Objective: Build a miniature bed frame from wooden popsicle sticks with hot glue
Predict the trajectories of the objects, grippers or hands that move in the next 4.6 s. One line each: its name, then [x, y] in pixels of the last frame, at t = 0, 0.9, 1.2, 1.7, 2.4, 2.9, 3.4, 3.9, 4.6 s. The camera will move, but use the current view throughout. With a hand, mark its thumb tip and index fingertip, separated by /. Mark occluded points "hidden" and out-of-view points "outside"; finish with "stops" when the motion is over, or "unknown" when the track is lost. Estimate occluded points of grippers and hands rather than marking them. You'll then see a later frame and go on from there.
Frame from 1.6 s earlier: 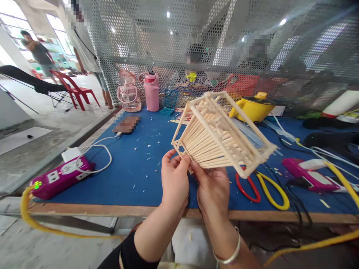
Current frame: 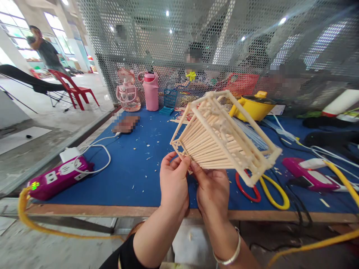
wooden stick bed frame: [220, 138] [220, 138] [219, 138] [219, 138] [160, 125] [177, 130] [190, 132] [189, 133] [197, 120]
left hand: [190, 153]/[177, 153] [189, 154]/[171, 148] [188, 154]/[172, 149] [184, 156]/[170, 149] [178, 152]/[173, 147] [177, 155]/[169, 149] [176, 156]/[167, 150] [176, 156]/[167, 147] [184, 138]/[182, 130]
right hand: [192, 161]/[201, 147] [192, 160]/[202, 147] [191, 161]/[200, 148] [192, 160]/[200, 150] [205, 151]/[208, 144] [187, 156]/[189, 158] [184, 157]/[189, 161] [192, 156]/[192, 154] [196, 139]/[197, 132]

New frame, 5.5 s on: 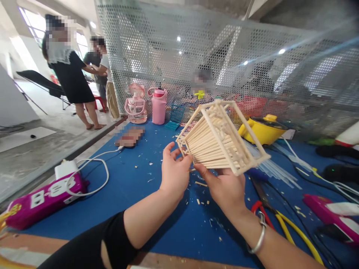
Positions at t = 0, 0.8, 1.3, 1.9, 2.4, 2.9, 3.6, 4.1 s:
wooden stick bed frame: [216, 140] [221, 144] [223, 143] [216, 136] [202, 144] [169, 132] [185, 143] [191, 142]
left hand: [193, 153]/[175, 142] [190, 151]/[175, 144] [194, 157]/[176, 145] [161, 134]/[157, 126] [195, 170]/[192, 154] [181, 160]/[176, 151] [187, 164]/[181, 154] [188, 165]/[182, 154]
right hand: [197, 163]/[200, 154] [197, 164]/[197, 158] [198, 165]/[201, 153] [212, 155]/[217, 145] [207, 162]/[206, 147] [211, 175]/[209, 177] [198, 173]/[194, 174] [195, 173]/[192, 179]

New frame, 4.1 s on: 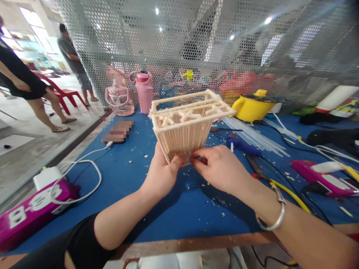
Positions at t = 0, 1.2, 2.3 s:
wooden stick bed frame: [185, 127] [178, 124] [179, 136]
left hand: [185, 151]/[178, 141] [180, 150]/[173, 141] [177, 149]/[170, 144]
right hand: [194, 159]/[191, 165] [205, 183]/[204, 189] [235, 175]/[236, 179]

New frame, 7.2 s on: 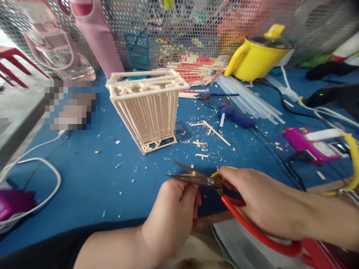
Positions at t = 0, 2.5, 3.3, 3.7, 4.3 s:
wooden stick bed frame: [149, 111] [149, 111] [149, 111] [149, 111] [158, 108]
scissors with red and yellow handles: [220, 185] [253, 155] stops
short wooden stick piece: [194, 174] hidden [160, 161] [169, 147] [163, 142]
left hand: [199, 179]/[199, 202] [123, 162]/[128, 160] [166, 158]/[168, 166] [147, 156]/[137, 149] [151, 153]/[144, 151]

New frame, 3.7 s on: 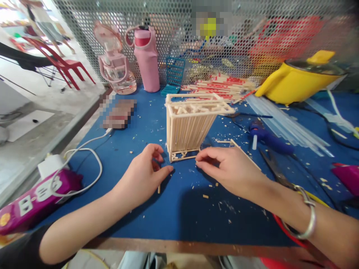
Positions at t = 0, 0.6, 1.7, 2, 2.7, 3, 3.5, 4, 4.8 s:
wooden stick bed frame: [191, 126] [195, 124] [189, 140] [197, 141] [183, 135] [181, 133] [140, 73] [178, 131] [190, 134]
short wooden stick piece: [197, 161] [189, 154] hidden hidden hidden hidden hidden hidden [189, 179]
left hand: [175, 166]/[166, 157] [177, 163]/[170, 159] [173, 174]/[163, 165] [175, 170]/[172, 164] [187, 169]/[184, 160] [183, 167]/[178, 154] [153, 133]/[153, 123] [181, 170]/[173, 155] [184, 174]/[163, 157]
right hand: [199, 161]/[197, 164] [193, 152]/[189, 157] [203, 161]/[202, 165] [204, 156]/[202, 159] [231, 172]/[226, 174] [208, 176]/[205, 177] [170, 216]/[163, 220] [223, 180]/[218, 172] [197, 175]/[191, 174]

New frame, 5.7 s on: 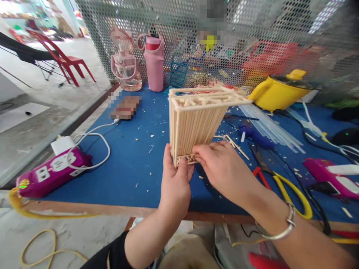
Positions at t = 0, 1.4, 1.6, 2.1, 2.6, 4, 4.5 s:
wooden stick bed frame: [197, 123] [192, 122] [196, 122] [199, 121] hidden [210, 123] [177, 118]
right hand: [198, 156]/[194, 157] [201, 157]/[197, 159] [195, 155]/[192, 160] [197, 155]/[192, 162] [195, 158]/[192, 161] [198, 157]/[196, 167] [203, 150]/[200, 155]

